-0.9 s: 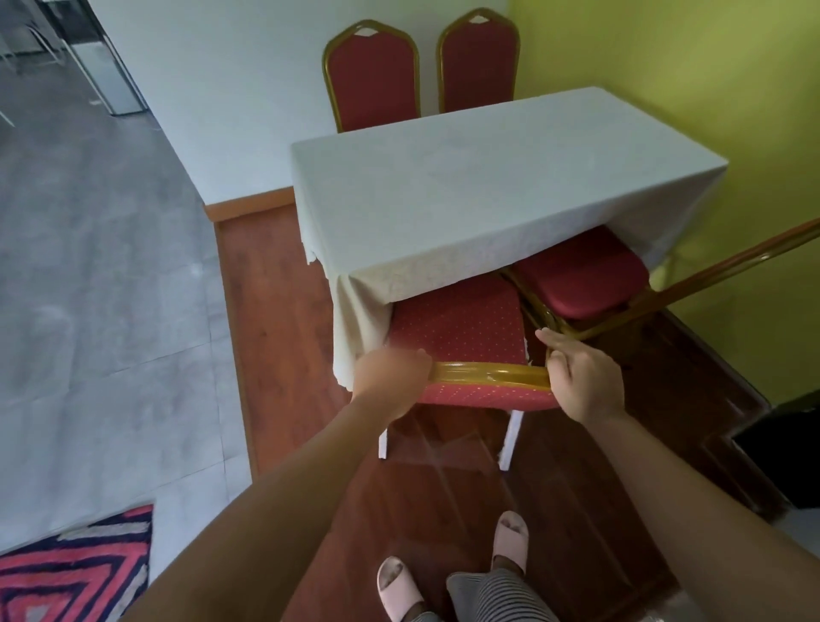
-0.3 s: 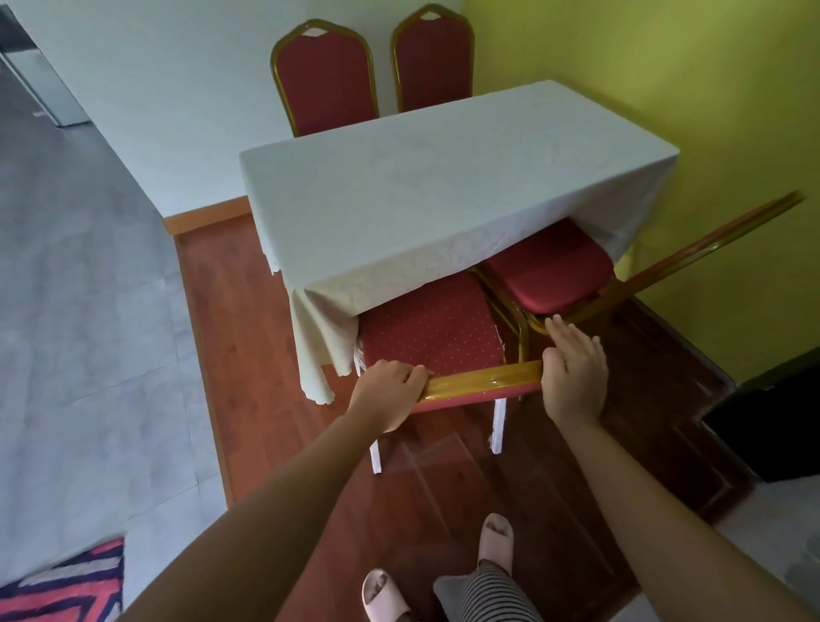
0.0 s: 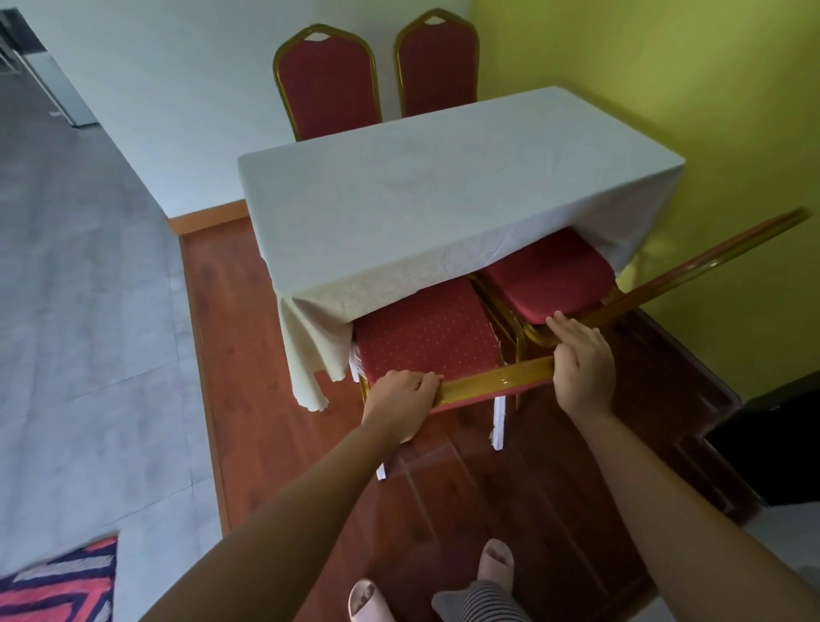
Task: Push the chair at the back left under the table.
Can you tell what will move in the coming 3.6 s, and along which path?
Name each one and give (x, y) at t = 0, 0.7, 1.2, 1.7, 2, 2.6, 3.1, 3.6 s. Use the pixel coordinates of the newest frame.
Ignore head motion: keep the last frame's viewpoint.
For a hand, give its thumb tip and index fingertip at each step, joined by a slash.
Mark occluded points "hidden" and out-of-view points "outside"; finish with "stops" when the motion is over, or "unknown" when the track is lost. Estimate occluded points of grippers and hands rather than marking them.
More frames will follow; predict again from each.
red padded chair with gold frame: (438, 355) (510, 333) (523, 329) (522, 333) (521, 325) (517, 314) (505, 310) (472, 328)
left hand: (426, 380)/(434, 369) (544, 350)/(541, 379) (546, 348)/(541, 365) (543, 343)/(533, 371) (537, 339)/(525, 370) (512, 326)/(504, 355) (530, 321)/(522, 348) (497, 332)/(501, 348)
right hand: (568, 343)/(554, 318) (653, 290)/(619, 282) (652, 298)/(636, 274) (651, 294)/(632, 273) (645, 290)/(624, 273) (618, 276)/(599, 269) (633, 272)/(616, 261) (610, 283)/(631, 272)

